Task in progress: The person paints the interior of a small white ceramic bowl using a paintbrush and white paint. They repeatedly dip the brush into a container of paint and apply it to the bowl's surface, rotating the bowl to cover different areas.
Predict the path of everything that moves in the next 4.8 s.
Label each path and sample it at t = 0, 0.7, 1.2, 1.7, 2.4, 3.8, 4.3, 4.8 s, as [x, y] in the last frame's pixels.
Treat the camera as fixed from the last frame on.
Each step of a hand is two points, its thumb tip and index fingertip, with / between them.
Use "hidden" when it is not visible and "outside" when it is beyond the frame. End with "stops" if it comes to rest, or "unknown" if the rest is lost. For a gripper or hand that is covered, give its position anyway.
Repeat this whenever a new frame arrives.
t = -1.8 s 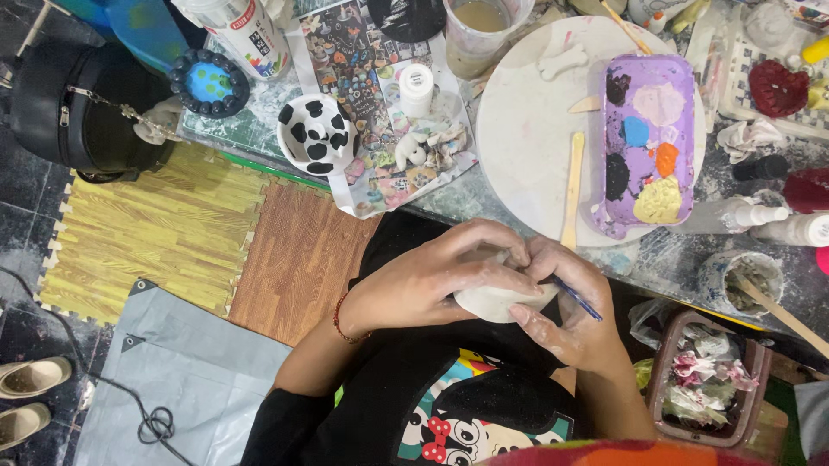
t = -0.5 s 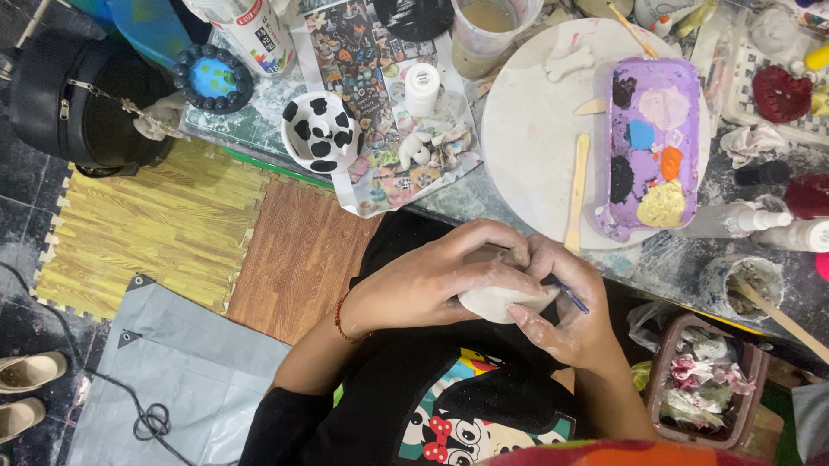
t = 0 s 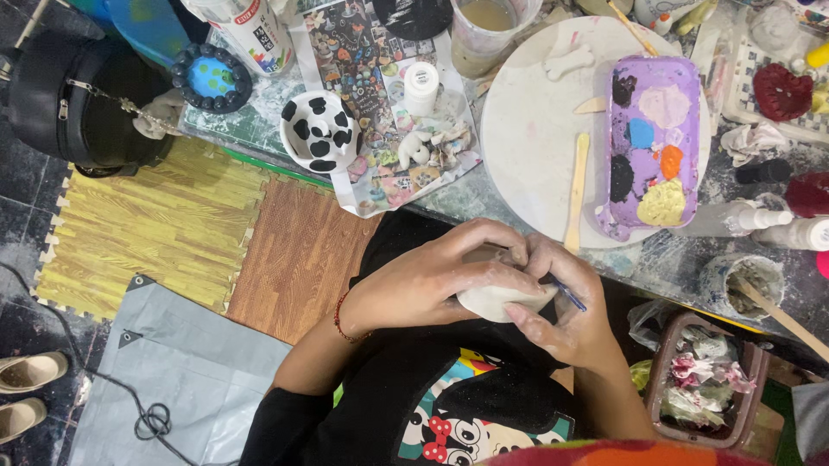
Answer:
small white clay bowl: [501, 294] [503, 293] [502, 294] [502, 295] [501, 294] [500, 297] [527, 250] [523, 260]
blue paintbrush with orange bristles: [562, 287] [562, 287] [564, 289] [563, 290] [560, 288] [569, 296] [584, 300] [655, 300]
left hand: [501, 324]/[537, 291] [500, 319]/[535, 292] [499, 321]/[536, 292] [501, 322]/[537, 294] [500, 320]/[539, 291] [495, 325]/[532, 288] [518, 298]/[534, 153] [530, 338]/[520, 192]
right hand: [510, 311]/[530, 293] [508, 308]/[530, 292] [517, 309]/[534, 291] [513, 311]/[535, 292] [512, 311]/[532, 290] [534, 309]/[534, 294] [546, 294]/[559, 271] [717, 325]/[706, 287]

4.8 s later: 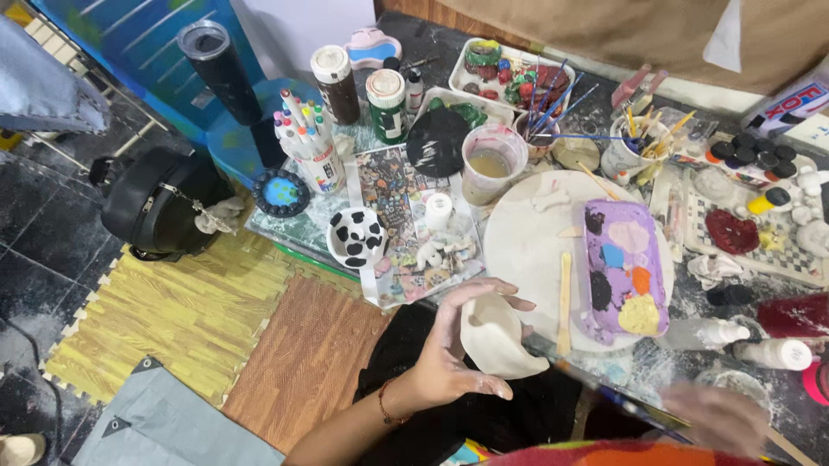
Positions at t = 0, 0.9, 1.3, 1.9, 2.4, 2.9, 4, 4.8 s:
small white clay bowl: [497, 338] [480, 315] [469, 304] [460, 282] [462, 298] [460, 297] [463, 304] [465, 308]
blue paintbrush with orange bristles: [635, 409] [552, 405] [586, 387] [534, 155] [549, 369] [559, 399] [550, 410] [535, 386]
left hand: [506, 402]/[493, 289] [496, 348]/[464, 290] [480, 328]/[451, 281] [481, 321]/[444, 262] [493, 333]/[445, 273] [489, 331]/[444, 265] [492, 342]/[446, 264] [493, 342]/[445, 270]
right hand: [694, 435]/[676, 396] [559, 426]/[556, 398] [604, 385]/[597, 371] [520, 155]/[528, 156] [598, 357]/[598, 354] [574, 414]/[568, 405] [563, 426]/[556, 411] [553, 416]/[537, 391]

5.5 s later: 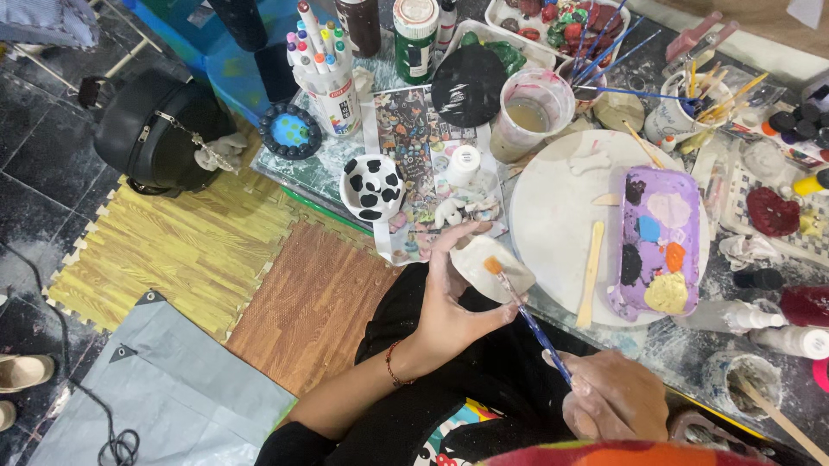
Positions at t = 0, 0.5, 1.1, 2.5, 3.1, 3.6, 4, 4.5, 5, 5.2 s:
small white clay bowl: [492, 269] [489, 266] [491, 266] [480, 261] [472, 263] [464, 253] [457, 249] [470, 252] [485, 262] [487, 265]
blue paintbrush with orange bristles: [556, 359] [579, 376] [558, 373] [576, 381] [567, 362] [628, 149] [586, 127] [665, 327] [573, 371] [576, 390]
left hand: [518, 311]/[477, 228] [517, 307]/[476, 223] [518, 311]/[476, 228] [520, 305]/[462, 224] [511, 309]/[452, 229] [500, 292]/[439, 211] [490, 292]/[426, 204] [499, 304]/[443, 202] [510, 317]/[463, 214] [510, 322]/[469, 216]
right hand: [570, 396]/[563, 385] [586, 391]/[588, 391] [584, 400]/[587, 399] [594, 403]/[595, 400] [603, 383]/[602, 372] [640, 154]/[641, 160] [588, 120]/[595, 126] [677, 312]/[666, 300] [589, 395]/[588, 382] [587, 407]/[589, 394]

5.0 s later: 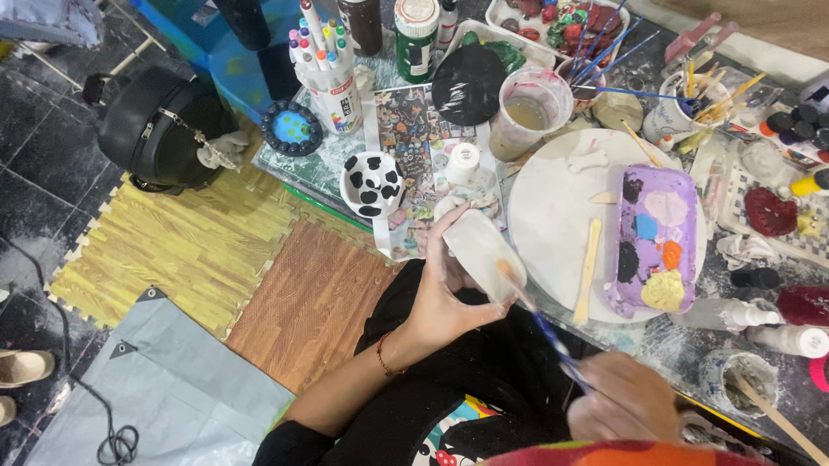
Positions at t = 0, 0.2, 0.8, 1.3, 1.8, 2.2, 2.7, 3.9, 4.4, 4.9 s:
small white clay bowl: [484, 256] [486, 259] [489, 256] [483, 255] [477, 253] [481, 255] [481, 255] [479, 268] [467, 268] [459, 276]
blue paintbrush with orange bristles: [570, 365] [573, 383] [556, 376] [564, 386] [567, 374] [592, 378] [598, 371] [664, 301] [603, 128] [624, 156]
left hand: [508, 310]/[462, 209] [509, 315]/[468, 210] [511, 314]/[469, 209] [509, 312]/[466, 208] [505, 310]/[468, 208] [490, 296]/[470, 203] [505, 298]/[461, 214] [501, 317]/[451, 221] [418, 235]/[501, 224] [419, 230]/[517, 255]
right hand: [585, 388]/[585, 376] [583, 400]/[586, 387] [574, 405]/[584, 402] [581, 418]/[584, 402] [597, 403]/[596, 394] [626, 402]/[610, 390] [618, 399]/[603, 387] [721, 296]/[697, 300] [607, 134]/[607, 128] [633, 150]/[639, 155]

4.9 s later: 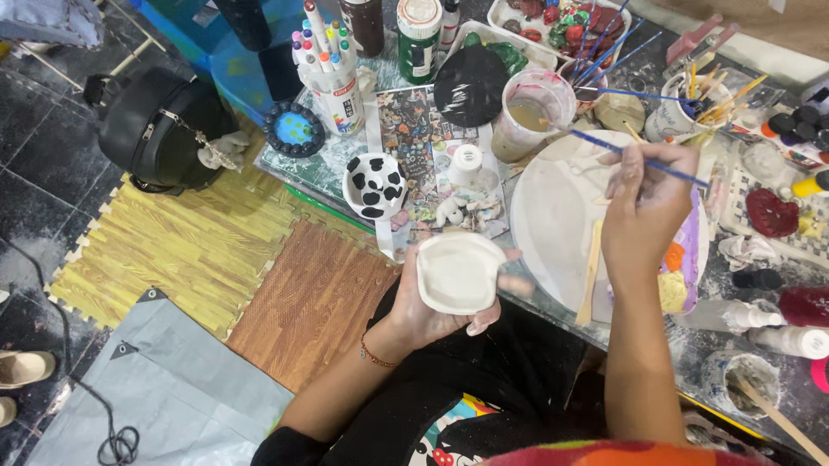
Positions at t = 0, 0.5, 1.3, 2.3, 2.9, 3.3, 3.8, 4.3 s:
small white clay bowl: [460, 273] [472, 272] [475, 271] [485, 276] [481, 272] [473, 272] [451, 257] [450, 259]
blue paintbrush with orange bristles: [624, 153] [617, 349] [568, 336] [537, 351] [535, 336] [556, 350] [650, 222] [595, 139]
left hand: [420, 228]/[517, 252] [426, 225]/[508, 228] [423, 240]/[494, 221] [439, 246]/[505, 221] [440, 247]/[495, 220] [432, 243]/[495, 220] [396, 227]/[471, 213] [396, 223]/[475, 212]
right hand: [632, 147]/[639, 151] [667, 370]/[666, 354] [557, 319]/[557, 312] [537, 340]/[532, 329] [526, 329]/[534, 323] [546, 329]/[550, 325] [629, 199]/[624, 202] [597, 136]/[599, 141]

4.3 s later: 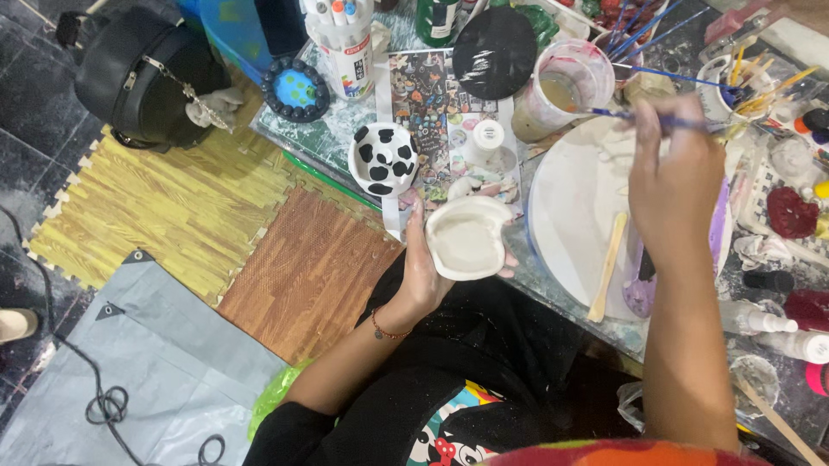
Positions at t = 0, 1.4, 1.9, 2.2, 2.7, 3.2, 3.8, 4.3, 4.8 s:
small white clay bowl: [468, 238] [497, 281] [498, 278] [497, 279] [491, 276] stops
blue paintbrush with orange bristles: [641, 118] [561, 372] [564, 380] [587, 378] [593, 373] [593, 352] [597, 363] [588, 374] [590, 380]
left hand: [414, 196]/[498, 189] [446, 225]/[543, 233] [448, 221]/[541, 231] [447, 219]/[544, 233] [438, 220]/[534, 230] [443, 227]/[534, 226] [441, 240]/[525, 225] [442, 246]/[523, 223] [445, 268]/[514, 225]
right hand: [646, 114]/[644, 121] [595, 405]/[572, 374] [581, 413]/[571, 385] [594, 383]/[589, 374] [618, 417]/[595, 388] [590, 369]/[588, 348] [594, 358]/[587, 340] [594, 382]/[587, 357] [603, 391]/[589, 363]

